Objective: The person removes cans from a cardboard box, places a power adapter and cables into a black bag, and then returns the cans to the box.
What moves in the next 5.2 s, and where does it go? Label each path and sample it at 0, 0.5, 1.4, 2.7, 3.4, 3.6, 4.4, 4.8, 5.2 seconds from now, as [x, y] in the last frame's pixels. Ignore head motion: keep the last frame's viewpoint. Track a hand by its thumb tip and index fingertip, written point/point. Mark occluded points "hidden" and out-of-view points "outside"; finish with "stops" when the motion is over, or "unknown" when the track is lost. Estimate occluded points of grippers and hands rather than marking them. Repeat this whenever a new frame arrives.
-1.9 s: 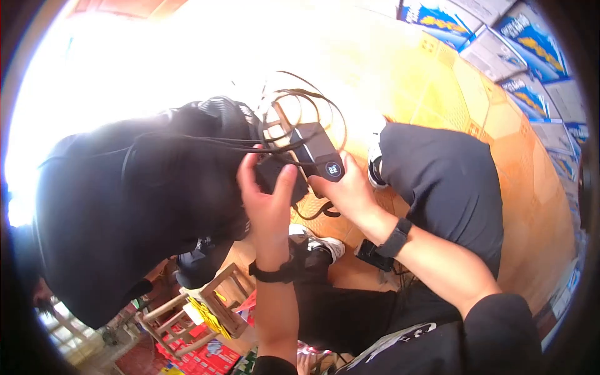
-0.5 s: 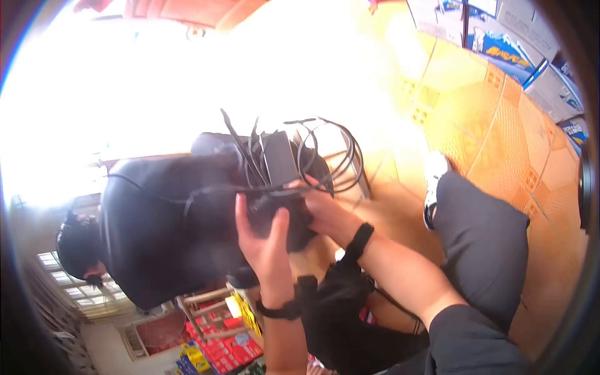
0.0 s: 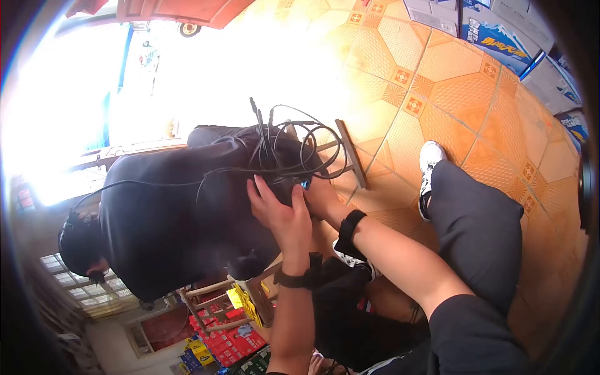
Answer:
black box-shaped power adapter: [279, 190] [291, 186] [308, 175] hidden hidden hidden hidden hidden hidden
black power bank with round display: [292, 164] [310, 175] hidden hidden hidden hidden hidden hidden hidden
bundle of black cables: [302, 145] [314, 145] [328, 137] [292, 162] [302, 180] [307, 181] [291, 185] [262, 196] [247, 219]
left hand: [297, 188]/[257, 178] [306, 183]/[271, 173] [310, 172]/[297, 161] [304, 233]/[299, 230] [310, 223]/[321, 219] [311, 226]/[322, 220] [311, 226]/[323, 221] [308, 228]/[320, 224] [309, 222]/[322, 219]
right hand: [296, 188]/[312, 178] [327, 206]/[327, 196] [333, 191]/[328, 185] [304, 181]/[308, 159] [313, 196]/[305, 180] [311, 196]/[311, 183] [299, 197]/[305, 180] [298, 189]/[309, 175] [310, 190]/[310, 172]

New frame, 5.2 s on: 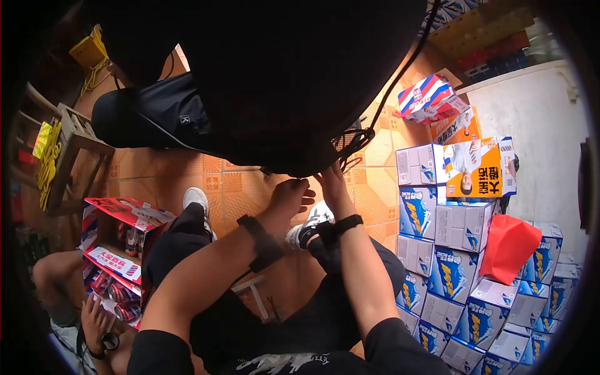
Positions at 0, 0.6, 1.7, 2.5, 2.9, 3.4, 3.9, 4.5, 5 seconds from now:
bundle of black cables: [352, 142] [364, 146] [350, 147] [353, 148] [361, 117] [352, 112] [355, 136] stops
left hand: [307, 179]/[310, 186] [312, 185]/[314, 192] [308, 179]/[310, 190] [302, 173]/[301, 175] [300, 183]/[301, 187] [292, 189]/[296, 190] outside outside outside
right hand: [325, 159]/[327, 148] [336, 157]/[344, 151] [319, 183]/[331, 167] [333, 178]/[336, 177] [353, 130]/[356, 135] [350, 129]/[351, 133] [425, 292]/[427, 281] [324, 310]/[324, 304] [349, 263]/[347, 252]

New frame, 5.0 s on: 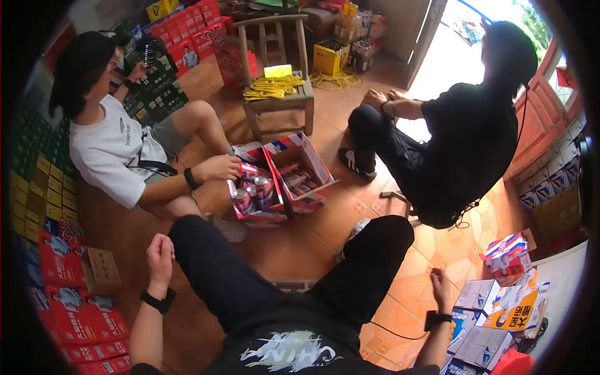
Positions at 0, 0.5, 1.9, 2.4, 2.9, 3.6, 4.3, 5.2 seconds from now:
red, white and blue drink can: [263, 191] [263, 191] [263, 191] [263, 191] [263, 191] [260, 182] [265, 164] [290, 179]
red, white and blue drink can: [243, 201] [243, 201] [243, 201] [243, 201] [243, 201] [243, 201] [251, 189] [250, 173]
left hand: [167, 237]/[172, 247] [176, 207]/[179, 215] [266, 205]/[267, 204] [266, 202]/[268, 203] [260, 199]/[260, 198] [249, 193]/[243, 183] [249, 203]/[249, 188] [252, 180]/[245, 162]
right hand: [432, 275]/[433, 271] [357, 180]/[352, 163] [293, 157]/[292, 158] [296, 190]/[297, 189] [287, 186]/[287, 180] [255, 192]/[255, 172] [269, 169]/[272, 151] [295, 185]/[298, 170]

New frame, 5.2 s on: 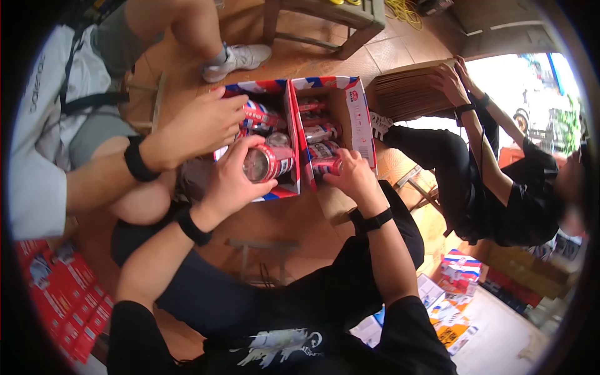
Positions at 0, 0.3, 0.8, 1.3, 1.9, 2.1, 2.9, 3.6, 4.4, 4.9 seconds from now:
red, white and blue drink can: [268, 162] [277, 182] [352, 138] [331, 136] [321, 138] [320, 138] [326, 135] stops
left hand: [272, 182]/[263, 142] [296, 200]/[284, 151] [280, 177]/[277, 155] [280, 215]/[282, 193] [276, 218]/[277, 197] [274, 223]/[275, 204] [256, 235]/[253, 218] [275, 288]/[284, 267] [288, 278]/[298, 255] [278, 242]/[285, 224]
right hand: [329, 177]/[341, 151] [300, 206]/[298, 152] [352, 133]/[386, 108] [327, 137]/[350, 121] [312, 143]/[330, 117] [313, 142]/[332, 118] [308, 152]/[343, 139] [286, 177]/[280, 169] [283, 193]/[281, 189] [293, 207]/[292, 204]

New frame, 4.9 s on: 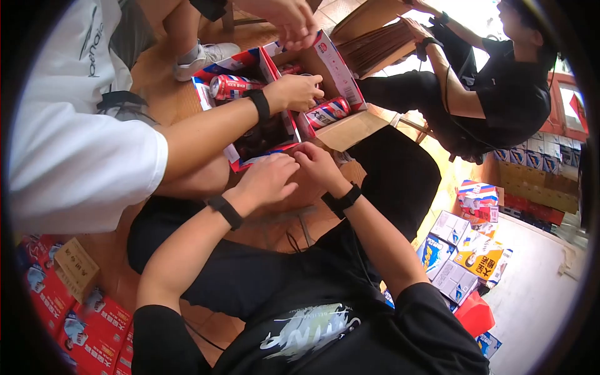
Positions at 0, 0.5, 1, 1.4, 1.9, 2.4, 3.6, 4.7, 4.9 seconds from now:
left hand: [294, 187]/[295, 168] [275, 184]/[265, 163] [282, 183]/[276, 174] [283, 176]/[276, 170] [284, 238]/[279, 230] [288, 234]/[283, 227] [288, 231]/[285, 226] [287, 206]/[282, 200] [265, 201]/[263, 194]
right hand: [298, 153]/[296, 152] [292, 181]/[287, 165] [281, 187]/[286, 185] [283, 176]/[285, 171] [290, 203]/[288, 202] [289, 215]/[289, 211] [290, 218]/[291, 211] [285, 173]/[285, 155] [276, 137]/[285, 115]

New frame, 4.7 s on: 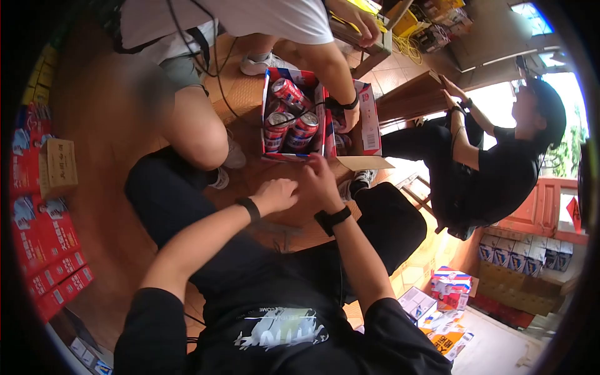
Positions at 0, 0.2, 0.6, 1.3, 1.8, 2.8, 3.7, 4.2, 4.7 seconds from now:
red, white and blue drink can: [276, 131] [276, 131] [276, 131] [276, 131] [276, 131] [284, 124] [325, 151] [240, 173] hidden
red, white and blue drink can: [302, 130] [302, 130] [302, 125] [277, 176] [271, 185] [276, 191] stops
left hand: [294, 195]/[291, 190] [282, 178]/[281, 174] [267, 190]/[265, 188] [271, 226]/[269, 221] [258, 201]/[256, 197] [280, 142]/[270, 110] [308, 166]/[307, 131] [255, 197]/[257, 178] [261, 186]/[264, 179]
right hand: [304, 168]/[309, 157] [310, 139]/[323, 127] [296, 127]/[315, 110] [283, 187]/[285, 161] [269, 188]/[267, 179] [290, 188]/[294, 180] [285, 183]/[285, 179] [302, 183]/[302, 182] [305, 152]/[304, 149]

